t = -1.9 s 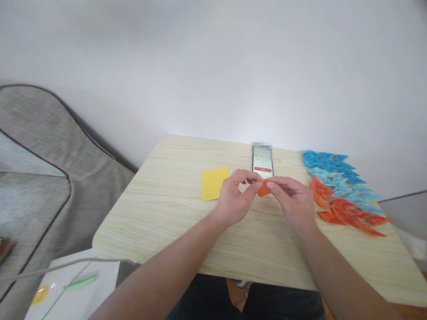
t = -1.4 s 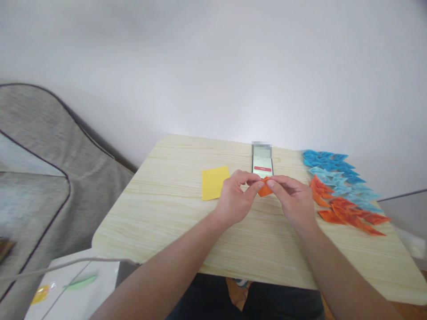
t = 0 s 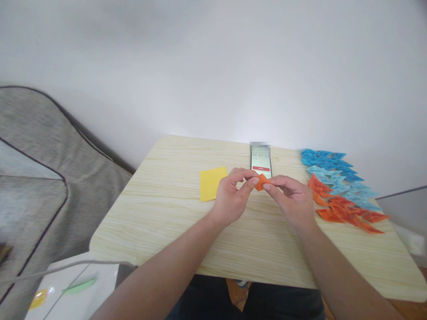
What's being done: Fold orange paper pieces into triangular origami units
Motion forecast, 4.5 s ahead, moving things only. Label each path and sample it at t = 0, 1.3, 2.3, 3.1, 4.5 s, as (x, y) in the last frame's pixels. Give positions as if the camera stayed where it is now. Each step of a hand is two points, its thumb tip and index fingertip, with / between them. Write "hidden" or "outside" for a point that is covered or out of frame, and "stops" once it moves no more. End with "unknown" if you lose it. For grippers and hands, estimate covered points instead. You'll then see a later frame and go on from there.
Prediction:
left hand: (259, 178)/(261, 179) (258, 184)/(264, 176) (263, 187)/(266, 183) (266, 192)/(268, 190) (268, 191)/(267, 190)
right hand: (265, 187)/(266, 184) (273, 182)/(271, 177) (271, 182)/(271, 180) (275, 180)/(274, 180) (272, 179)/(270, 183)

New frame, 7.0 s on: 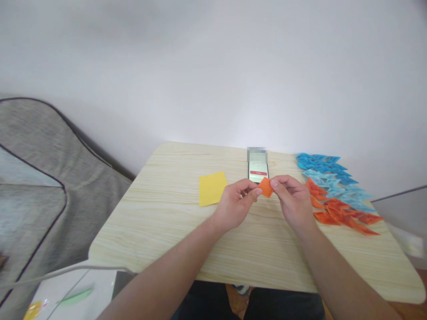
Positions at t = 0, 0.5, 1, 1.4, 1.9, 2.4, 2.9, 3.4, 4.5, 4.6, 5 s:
folded orange paper: (266, 187) (266, 192) (263, 195) (265, 194) (261, 180) (260, 181) (261, 189) (266, 197) (248, 246) stops
left hand: (263, 190)/(261, 196) (264, 192)/(263, 196) (260, 191)/(260, 196) (261, 192)/(261, 195) (255, 182)/(253, 182) (257, 186)/(255, 187) (259, 192)/(259, 186) (262, 198)/(262, 193) (246, 252)/(247, 249) (244, 252)/(245, 249) (242, 248)/(243, 247)
right hand: (272, 183)/(271, 183) (267, 186)/(267, 185) (263, 189)/(263, 189) (266, 187)/(266, 190) (260, 191)/(262, 189) (263, 189)/(264, 184) (264, 194)/(266, 195) (268, 208)/(271, 190) (259, 254)/(253, 251) stops

